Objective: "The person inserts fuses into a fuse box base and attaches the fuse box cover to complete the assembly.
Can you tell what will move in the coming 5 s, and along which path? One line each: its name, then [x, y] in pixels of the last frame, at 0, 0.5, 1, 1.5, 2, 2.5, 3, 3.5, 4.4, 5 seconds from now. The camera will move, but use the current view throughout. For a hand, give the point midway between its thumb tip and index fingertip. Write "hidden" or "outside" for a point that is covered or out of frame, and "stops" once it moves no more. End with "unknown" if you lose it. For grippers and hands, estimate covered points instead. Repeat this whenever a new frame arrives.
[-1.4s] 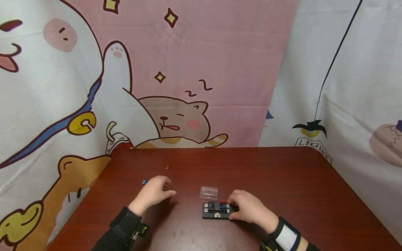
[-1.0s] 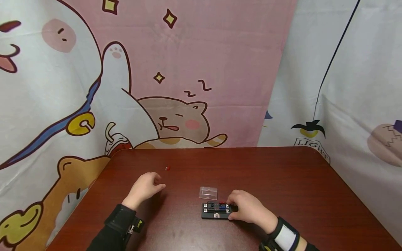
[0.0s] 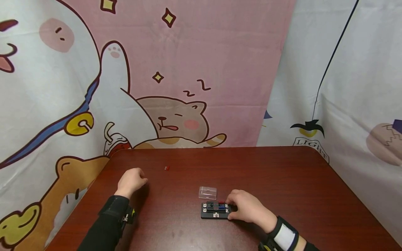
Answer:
blue blade fuse: hidden hidden hidden hidden hidden hidden hidden [163, 178] [184, 184] [200, 193]
left hand: [142, 182] [139, 184] [140, 185] [140, 184] [139, 184] [142, 182] [151, 180] [162, 180] [182, 186] [198, 193]

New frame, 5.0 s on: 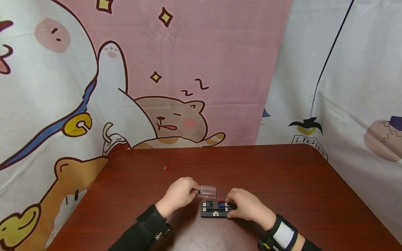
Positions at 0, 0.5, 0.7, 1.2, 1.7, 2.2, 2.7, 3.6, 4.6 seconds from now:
blue blade fuse: [199, 192] [208, 198] [209, 199] [211, 202] [211, 203] hidden hidden hidden hidden
left hand: [197, 193] [207, 199] [208, 200] [210, 201] [211, 202] stops

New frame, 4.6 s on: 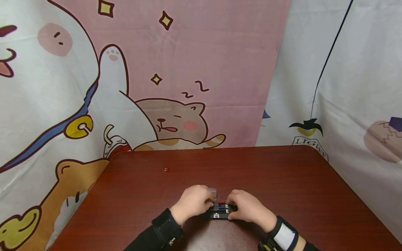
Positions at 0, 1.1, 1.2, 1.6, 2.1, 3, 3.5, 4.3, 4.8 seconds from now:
left hand: [213, 205] [192, 183] [190, 182] [186, 177] [175, 171] [166, 169] stops

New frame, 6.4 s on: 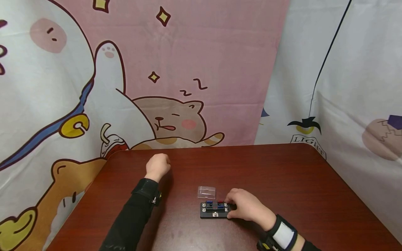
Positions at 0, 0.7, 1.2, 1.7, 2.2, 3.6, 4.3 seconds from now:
red blade fuse: hidden hidden [186, 175] [196, 184] [204, 192] [211, 206] hidden
left hand: [167, 167] [176, 170] [184, 177] [194, 185] [203, 194] [211, 207] [211, 209]

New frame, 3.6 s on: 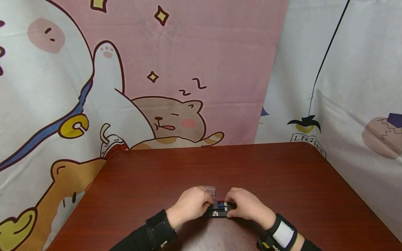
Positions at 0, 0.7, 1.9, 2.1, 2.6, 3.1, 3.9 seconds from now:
left hand: [210, 207] [210, 208] [210, 209] [211, 208] [209, 209] [212, 209] [204, 191]

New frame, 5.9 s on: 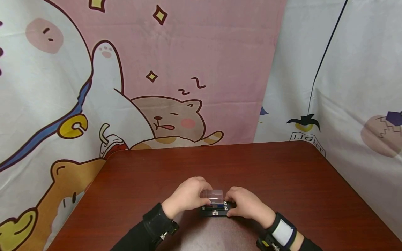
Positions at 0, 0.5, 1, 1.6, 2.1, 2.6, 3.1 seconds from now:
left hand: [211, 199] [212, 204] [212, 206] stops

